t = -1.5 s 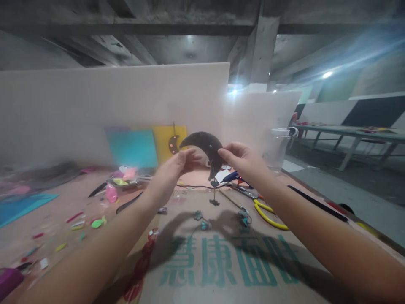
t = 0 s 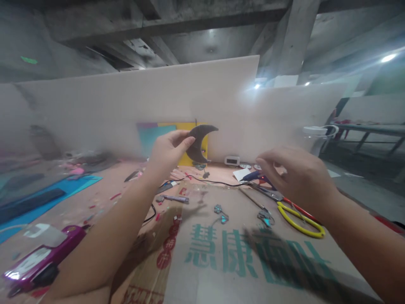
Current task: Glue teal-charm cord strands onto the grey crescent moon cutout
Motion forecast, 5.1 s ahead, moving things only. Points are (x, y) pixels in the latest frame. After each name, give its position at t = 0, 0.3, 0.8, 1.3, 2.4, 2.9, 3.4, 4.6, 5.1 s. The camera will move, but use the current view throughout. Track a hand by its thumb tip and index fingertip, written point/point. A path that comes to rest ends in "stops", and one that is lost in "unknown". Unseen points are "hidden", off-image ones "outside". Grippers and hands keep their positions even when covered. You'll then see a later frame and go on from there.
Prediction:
grey crescent moon cutout: (197, 142) (197, 145) (228, 161) (246, 159) (242, 214) stops
wooden stick: (251, 198) (251, 198) (251, 198) (251, 198) (251, 198) (248, 195) (255, 214) (254, 216) (253, 212)
left hand: (196, 137)/(196, 137) (196, 137)/(195, 140) (227, 159)/(219, 159) (258, 159)/(236, 164) (234, 201)/(237, 200) (234, 210)/(238, 209) (235, 210)/(239, 211) (234, 211)/(239, 212) (239, 216)/(238, 212)
right hand: (259, 161)/(259, 167) (265, 159)/(254, 163) (256, 175)/(252, 182) (257, 184)/(249, 182) (267, 200)/(261, 202) (251, 201)/(249, 197) (271, 220)/(256, 214) (270, 219)/(255, 213) (268, 216)/(254, 212)

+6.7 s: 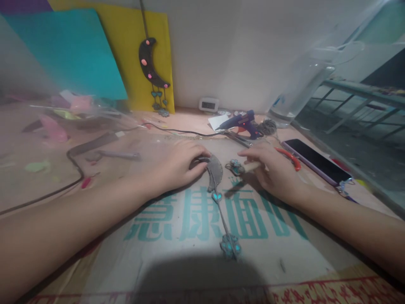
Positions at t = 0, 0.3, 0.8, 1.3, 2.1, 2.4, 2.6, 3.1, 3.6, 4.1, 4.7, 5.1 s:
wooden stick: (251, 166) (251, 174) (262, 188) (263, 179) (224, 168) (225, 168) (224, 169) (224, 169) (225, 172) (226, 172) (227, 175) (228, 177)
right hand: (253, 161)/(238, 156) (251, 163)/(239, 157) (250, 166)/(242, 167) (244, 166)/(241, 165) (243, 167)/(230, 165) (242, 169)/(230, 165) (239, 170)/(228, 166) (241, 167)/(228, 166) (242, 171)/(229, 168) (244, 171)/(231, 167) (245, 173)/(232, 170) (246, 175)/(233, 173)

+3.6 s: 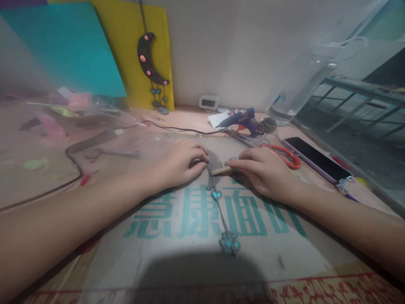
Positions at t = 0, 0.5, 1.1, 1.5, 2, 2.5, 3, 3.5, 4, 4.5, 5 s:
wooden stick: (225, 170) (226, 170) (227, 173) (228, 176) (226, 177) (226, 177) (227, 176) (225, 170) (238, 164) (240, 159) (241, 150)
left hand: (205, 163)/(208, 164) (206, 163)/(208, 164) (206, 163)/(207, 164) (206, 163)/(207, 165) (206, 163)/(208, 164) (206, 163)/(208, 165) (206, 163)/(207, 165) (205, 163)/(207, 165) (203, 167)/(212, 167) (207, 177)/(216, 176) (206, 175)/(217, 168)
right hand: (242, 169)/(229, 166) (244, 169)/(231, 165) (245, 171)/(232, 168) (245, 173)/(232, 171) (244, 174)/(231, 173) (244, 175)/(231, 173) (244, 173)/(231, 171) (242, 168)/(230, 165) (250, 164)/(242, 162) (246, 163)/(238, 160) (251, 156)/(236, 150)

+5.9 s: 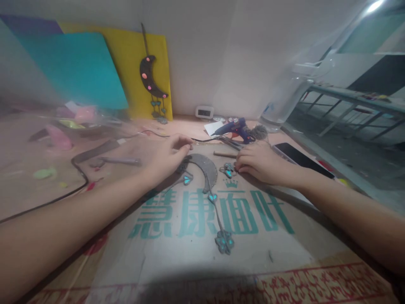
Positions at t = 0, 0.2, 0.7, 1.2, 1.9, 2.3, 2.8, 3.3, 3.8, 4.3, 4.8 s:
cord strand with teal charms: (228, 171) (230, 169) (217, 171) (226, 163) (234, 163) (272, 210) (247, 212) (233, 197) (229, 198) (227, 193) (225, 195)
left hand: (191, 146)/(191, 145) (192, 149)/(194, 147) (219, 164)/(229, 162) (217, 146)/(234, 167) (213, 142)/(221, 162) (203, 156)/(205, 159) (203, 163)/(205, 163) (207, 169)/(209, 166) (215, 173)/(217, 170) (211, 170)/(209, 174) (209, 170)/(206, 171)
right hand: (236, 168)/(238, 172) (242, 159)/(239, 164) (237, 132)/(229, 137) (243, 117)/(235, 123) (256, 127)/(255, 132) (281, 175)/(282, 185) (252, 178)/(256, 186) (226, 168)/(228, 173) (216, 168)/(214, 171) (219, 173)/(217, 164) (239, 222)/(237, 213)

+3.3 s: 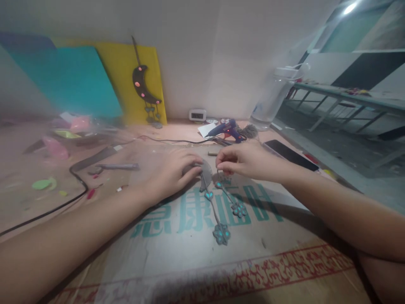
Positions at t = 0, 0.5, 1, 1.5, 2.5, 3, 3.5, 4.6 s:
cord strand with teal charms: (225, 192) (222, 193) (220, 189) (218, 192) (220, 202) (219, 200) (220, 201) (217, 203)
left hand: (202, 169)/(204, 166) (209, 172)/(211, 169) (205, 169)/(204, 173) (204, 170)/(201, 170) (206, 173)/(204, 175) (203, 172)/(204, 166) (199, 171)/(203, 171) (200, 175)/(208, 174)
right hand: (219, 166)/(221, 171) (210, 167)/(208, 170) (213, 171)/(211, 164) (233, 215)/(231, 207) (231, 233)/(233, 227) (232, 235)/(231, 223) (224, 202)/(218, 201) (223, 206)/(218, 208)

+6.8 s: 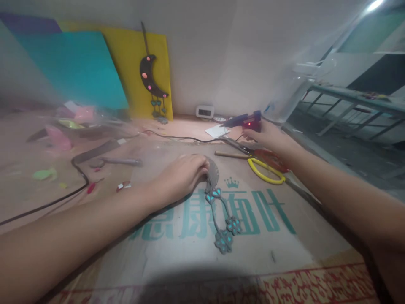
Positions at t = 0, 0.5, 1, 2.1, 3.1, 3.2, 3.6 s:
blue hot glue gun: (246, 121) (255, 141) (247, 157) (243, 161) (244, 163) stops
left hand: (205, 169)/(205, 173) (205, 178)/(204, 172) (201, 179)/(200, 181) (199, 188)/(198, 190) stops
right hand: (241, 132)/(242, 128) (243, 157)/(243, 153) (238, 169)/(241, 169) (233, 173)/(232, 169) (234, 176)/(237, 170) (234, 177)/(238, 170) (236, 180)/(238, 172)

